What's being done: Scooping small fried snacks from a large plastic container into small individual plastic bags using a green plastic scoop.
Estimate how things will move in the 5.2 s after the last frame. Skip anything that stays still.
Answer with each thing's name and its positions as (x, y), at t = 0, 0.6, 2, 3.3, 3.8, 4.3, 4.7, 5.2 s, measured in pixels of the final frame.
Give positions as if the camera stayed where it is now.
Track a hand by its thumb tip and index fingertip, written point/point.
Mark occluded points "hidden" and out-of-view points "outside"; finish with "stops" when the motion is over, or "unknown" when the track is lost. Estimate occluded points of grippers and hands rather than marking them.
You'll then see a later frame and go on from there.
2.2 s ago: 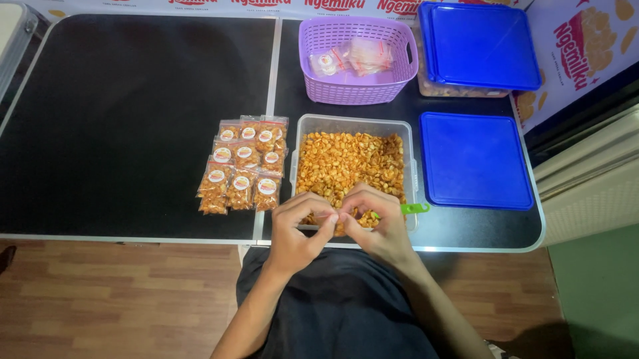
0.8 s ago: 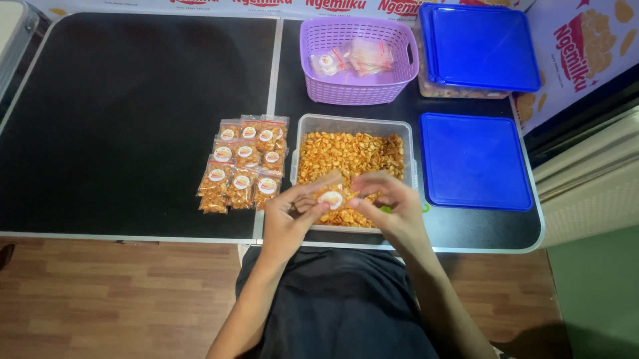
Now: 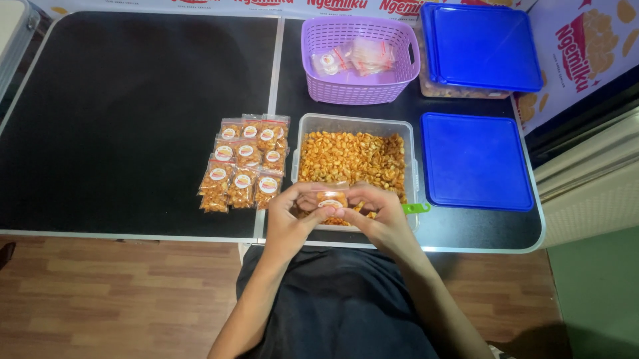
small zip bag with round label: (332, 199) (336, 187) (215, 147) (226, 152) stops
left hand: (340, 209)/(328, 184) (335, 206)/(319, 173) (204, 156)/(209, 143) (254, 174)/(257, 170) (317, 234)/(307, 208) (312, 233)/(301, 208) (308, 234)/(299, 208) (306, 231)/(297, 211)
right hand: (337, 211)/(339, 194) (341, 205)/(347, 184) (342, 209)/(342, 187) (357, 199)/(357, 193) (392, 129)/(395, 103) (345, 64)/(332, 55) (330, 63)/(323, 57) (332, 56)/(330, 54)

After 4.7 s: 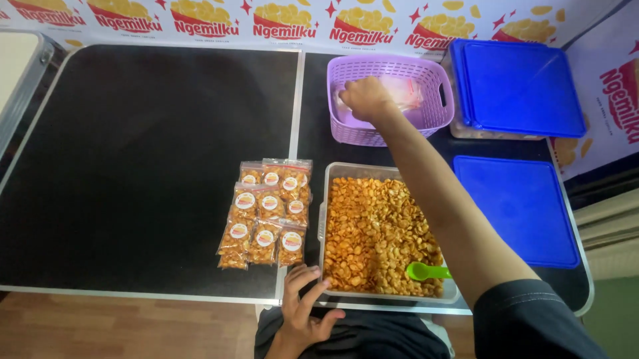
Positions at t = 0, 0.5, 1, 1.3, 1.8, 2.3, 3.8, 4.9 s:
small zip bag with round label: hidden hidden hidden (381, 139) (400, 290) (398, 287) (383, 285) (371, 295)
left hand: (340, 312)/(329, 280) (338, 308)/(327, 284) (338, 312)/(324, 285) (323, 310)/(308, 284) (397, 293)/(393, 274) (390, 286)/(392, 278) (387, 281)/(382, 276) (377, 310)/(374, 281)
right hand: (353, 102)/(345, 95) (356, 96)/(353, 93) (363, 69)/(356, 67) (397, 126)/(390, 132) (405, 292)/(402, 260) (391, 293)/(390, 286) (395, 291)/(393, 291) (392, 318)/(384, 303)

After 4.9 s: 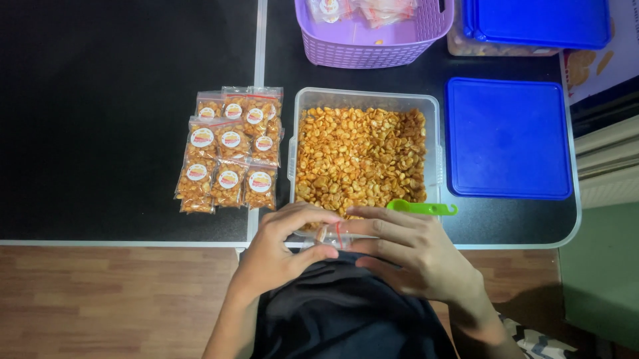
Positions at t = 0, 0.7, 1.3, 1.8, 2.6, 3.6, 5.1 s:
small zip bag with round label: (332, 236) (282, 221) (276, 210) (273, 213) (280, 205) (282, 201) (300, 209)
green plastic scoop: (421, 208) (421, 208) (424, 210) (429, 165) (353, 157) (387, 173) (371, 189)
left hand: (340, 251)/(338, 221) (292, 243)/(279, 205) (290, 231)/(280, 187) (289, 229)/(277, 187) (293, 222)/(282, 181) (297, 212)/(285, 175) (313, 224)/(305, 185)
right hand: (354, 260)/(345, 245) (451, 213)/(458, 186) (436, 210)/(434, 201) (434, 166)/(436, 169) (367, 153)/(370, 164) (411, 167)/(397, 170) (383, 197)/(382, 186)

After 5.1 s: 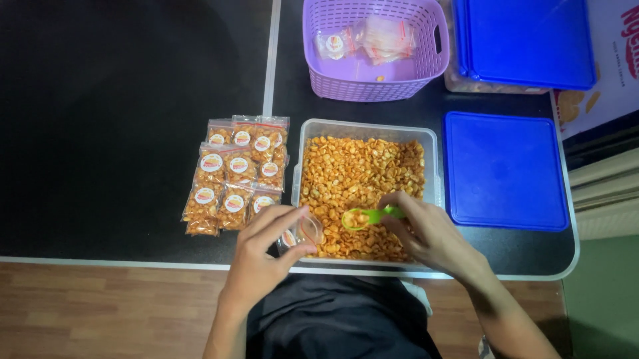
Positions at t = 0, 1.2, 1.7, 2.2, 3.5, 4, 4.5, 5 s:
green plastic scoop: (371, 216) (359, 217) (361, 220) (364, 222) (347, 227) (382, 194) (358, 225) (374, 214)
left hand: (315, 247)/(308, 210) (327, 251)/(321, 215) (310, 241)/(301, 205) (309, 242)/(303, 208) (323, 247)/(319, 211) (319, 245)/(309, 205) stops
right hand: (383, 223)/(382, 212) (384, 221)/(378, 224) (370, 223)/(363, 215) (379, 226)/(373, 218) (361, 234)/(360, 224) (400, 201)/(396, 198) (358, 231)/(360, 229) (383, 217)/(374, 208)

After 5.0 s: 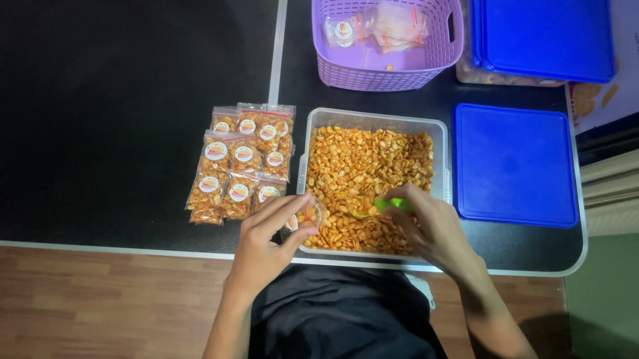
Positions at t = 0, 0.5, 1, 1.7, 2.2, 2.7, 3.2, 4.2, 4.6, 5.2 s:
small zip bag with round label: (307, 215) (313, 218) (323, 232) (337, 241) (345, 252) (342, 239) (339, 238) (329, 231) (312, 211) (303, 206)
green plastic scoop: (381, 205) (374, 211) (349, 223) (379, 236) (366, 241) (369, 235) (367, 233) (373, 231) (426, 203) (401, 212)
left hand: (318, 228)/(312, 194) (323, 230)/(319, 197) (336, 241)/(334, 206) (336, 242)/(353, 212) (340, 251)/(361, 223) (346, 249)/(345, 222) (350, 249)/(351, 217) (342, 241)/(343, 210) (309, 223)/(312, 196) (296, 216)/(298, 186)
right hand: (391, 209)/(382, 200) (386, 213)/(377, 205) (378, 230)/(364, 229) (391, 244)/(390, 229) (366, 247)/(363, 241) (382, 242)/(374, 234) (375, 239)/(369, 232) (389, 240)/(381, 228) (445, 201)/(435, 198) (399, 207)/(392, 203)

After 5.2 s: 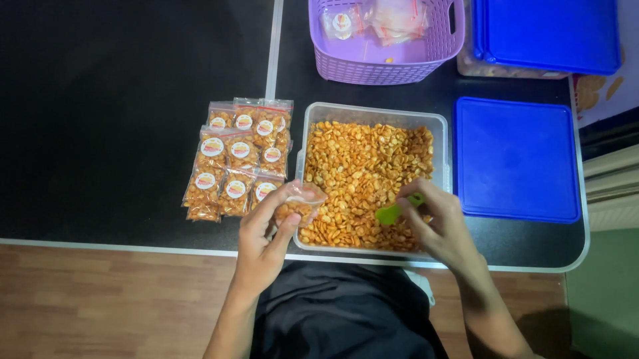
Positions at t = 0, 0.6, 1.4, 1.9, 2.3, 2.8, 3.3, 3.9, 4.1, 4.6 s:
small zip bag with round label: (300, 203) (302, 206) (308, 207) (339, 215) (337, 206) (337, 206) (333, 199) (333, 203) stops
green plastic scoop: (399, 208) (369, 214) (377, 212) (387, 208) (407, 199) (411, 200) (415, 198) stops
left hand: (292, 214)/(295, 183) (296, 213)/(300, 184) (300, 216)/(301, 178) (342, 228)/(339, 187) (342, 223)/(333, 185) (333, 219)/(328, 180) (344, 227)/(325, 178) (349, 233)/(325, 176) stops
right hand: (398, 203)/(390, 199) (369, 208)/(359, 210) (381, 198)/(372, 198) (400, 190)/(394, 189) (425, 182)/(419, 183) (429, 184)/(423, 185) (434, 182)/(427, 184) stops

